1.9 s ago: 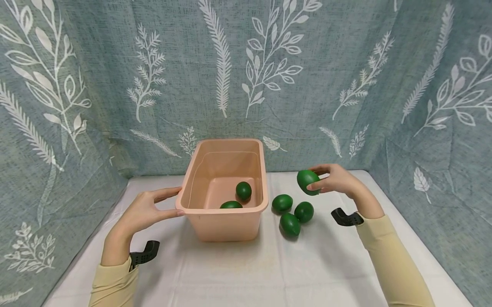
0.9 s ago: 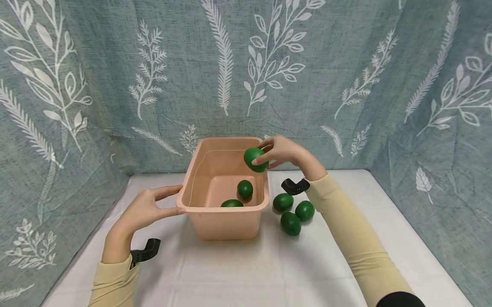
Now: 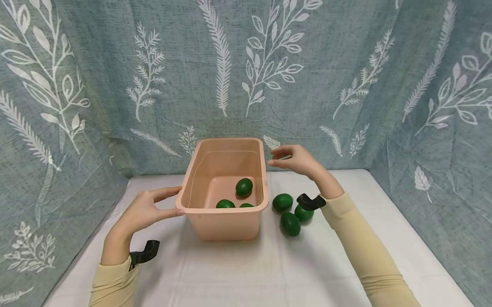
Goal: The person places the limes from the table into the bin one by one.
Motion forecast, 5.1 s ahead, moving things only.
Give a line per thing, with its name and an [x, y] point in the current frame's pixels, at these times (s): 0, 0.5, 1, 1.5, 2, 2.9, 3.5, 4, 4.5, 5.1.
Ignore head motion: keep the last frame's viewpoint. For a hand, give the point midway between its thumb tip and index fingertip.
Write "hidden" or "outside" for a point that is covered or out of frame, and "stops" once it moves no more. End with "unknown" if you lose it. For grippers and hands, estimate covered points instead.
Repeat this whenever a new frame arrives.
green lime: [304, 213] [304, 213] [304, 213] [304, 213] [305, 212] [312, 209] [309, 189] [297, 170] [279, 160] [252, 163]
right hand: [259, 158] [287, 170] [295, 188] [295, 202] [293, 207] [299, 205] [296, 184] [284, 168] [266, 157] [241, 159]

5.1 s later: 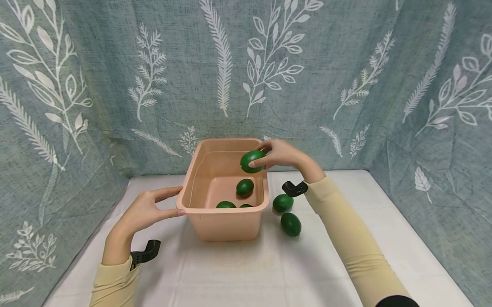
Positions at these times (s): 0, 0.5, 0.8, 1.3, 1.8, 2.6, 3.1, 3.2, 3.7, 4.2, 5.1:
green lime: [253, 161] [216, 200] stops
green lime: [291, 224] [291, 224] [291, 224] [291, 224] [291, 224] [291, 224] [290, 225] [290, 225] [291, 225] [295, 223] [297, 201]
right hand: [242, 159] [237, 155] [249, 156] [268, 166] [280, 181] [285, 207] [280, 218] [280, 219] [280, 220] [283, 218] [285, 198]

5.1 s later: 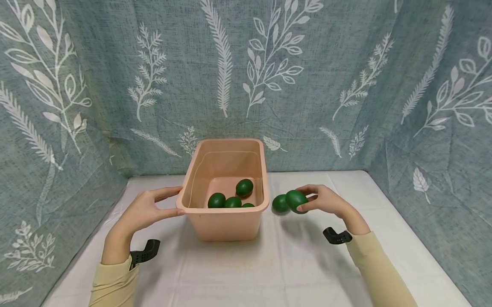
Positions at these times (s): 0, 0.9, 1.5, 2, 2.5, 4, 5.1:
green lime: [297, 201] [287, 171] [267, 161] [248, 160] [248, 196] stops
right hand: [285, 198] [276, 168] [256, 158] [238, 156] [241, 153] [274, 191] [271, 199]

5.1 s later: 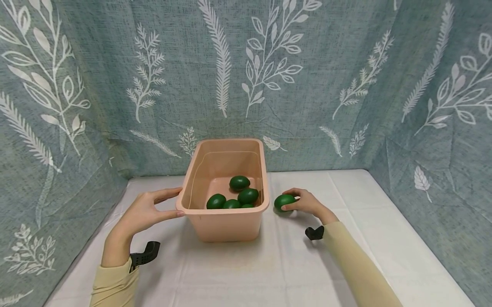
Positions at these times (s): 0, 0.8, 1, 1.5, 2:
green lime: [285, 203] [294, 187] [294, 181] [287, 164] [266, 154]
right hand: [271, 199] [280, 183] [281, 178] [274, 161] [254, 152]

